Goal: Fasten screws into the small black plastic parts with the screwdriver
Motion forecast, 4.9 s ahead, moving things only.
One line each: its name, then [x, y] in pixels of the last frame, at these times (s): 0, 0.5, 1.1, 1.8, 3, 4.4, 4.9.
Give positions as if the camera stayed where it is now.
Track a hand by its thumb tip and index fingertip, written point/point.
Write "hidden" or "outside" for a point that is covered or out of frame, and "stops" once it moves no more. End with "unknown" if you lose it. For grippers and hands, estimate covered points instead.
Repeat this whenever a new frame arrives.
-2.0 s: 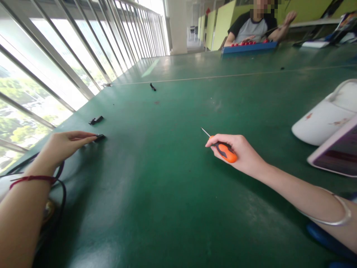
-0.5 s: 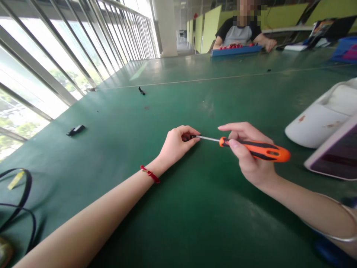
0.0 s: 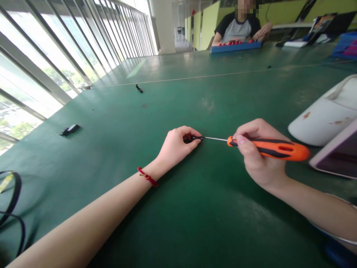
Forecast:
orange and black screwdriver: [260, 146] [256, 145] [255, 147] [251, 133] [251, 134] [253, 149] [254, 150]
right hand: [237, 137]/[238, 144] [234, 137]/[236, 145] [226, 138]/[235, 133] [229, 142]/[251, 121] [228, 142]/[243, 123] [226, 141]/[236, 128] [227, 142]/[233, 136]

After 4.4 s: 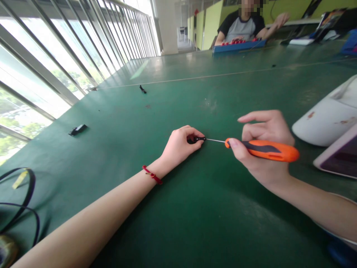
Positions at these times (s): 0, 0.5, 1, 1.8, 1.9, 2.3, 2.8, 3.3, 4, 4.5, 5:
orange and black screwdriver: [254, 147] [255, 149] [252, 136] [243, 114] [243, 116] [216, 114] [216, 110] [218, 108] [215, 110] [221, 110] [225, 110]
small black plastic part: [197, 139] [197, 139] [198, 139] [199, 143] [200, 145] [197, 146] stops
left hand: [201, 141]/[204, 139] [201, 142]/[204, 139] [201, 142]/[204, 139] [204, 146]/[207, 143] [205, 148]/[207, 146] [203, 149]/[204, 148] [199, 150]/[202, 148] stops
right hand: [228, 140]/[238, 127] [229, 141]/[235, 135] [231, 143]/[245, 127] [227, 121]/[239, 108] [240, 95]/[245, 111] [209, 104]/[213, 106] [203, 88]/[221, 104] [211, 96]/[212, 95] [205, 93]/[220, 102] [213, 102]/[214, 94] [211, 90]/[222, 100]

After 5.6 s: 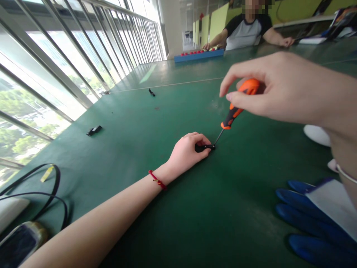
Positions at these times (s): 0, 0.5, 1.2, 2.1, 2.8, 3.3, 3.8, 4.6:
left hand: [207, 151]/[210, 149] [207, 151]/[210, 148] [207, 151]/[210, 148] [210, 155]/[213, 137] [209, 152]/[211, 150] stops
right hand: [224, 101]/[230, 98] [222, 103]/[236, 106] [221, 110]/[223, 102] [230, 97]/[236, 107] [227, 94]/[227, 105] stops

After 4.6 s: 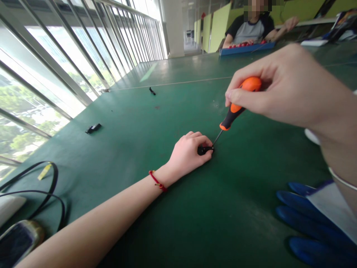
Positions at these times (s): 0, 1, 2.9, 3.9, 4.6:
right hand: [230, 95]/[231, 106] [223, 93]/[230, 109] [221, 113]/[235, 109] [219, 98]/[223, 99] [231, 106]/[234, 99]

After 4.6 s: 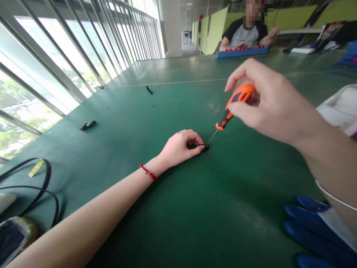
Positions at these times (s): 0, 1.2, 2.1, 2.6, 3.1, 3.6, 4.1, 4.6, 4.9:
orange and black screwdriver: [229, 113] [230, 118] [233, 120] [230, 116] [231, 121] [228, 115] [231, 120] [227, 119] [232, 120]
right hand: [225, 104]/[227, 99] [218, 110]/[226, 109] [217, 106]/[226, 109] [219, 108]/[223, 98] [216, 109]/[221, 111] [215, 111]/[221, 105] [214, 108]/[225, 108] [214, 115]/[221, 110] [212, 110]/[224, 115]

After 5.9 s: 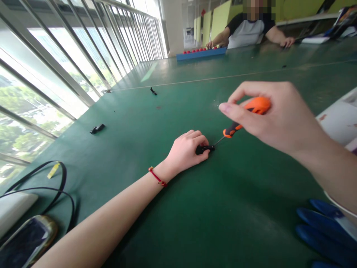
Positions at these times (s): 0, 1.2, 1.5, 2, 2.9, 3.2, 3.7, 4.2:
orange and black screwdriver: [239, 123] [265, 163] [264, 166] [261, 168] [261, 172] [259, 173] [258, 161] [267, 166]
left hand: [207, 151]/[206, 149] [206, 150]/[204, 150] [206, 149]/[205, 150] [206, 150]/[205, 150] [206, 150]/[206, 150] [206, 149]/[201, 148] [208, 146]/[213, 139] [208, 149]/[209, 146]
right hand: [223, 110]/[233, 113] [260, 159]/[260, 152] [254, 165]/[254, 156] [253, 174]/[260, 152] [247, 176]/[251, 153] [245, 173]/[242, 163] [248, 163]/[247, 154] [256, 164]/[254, 163]

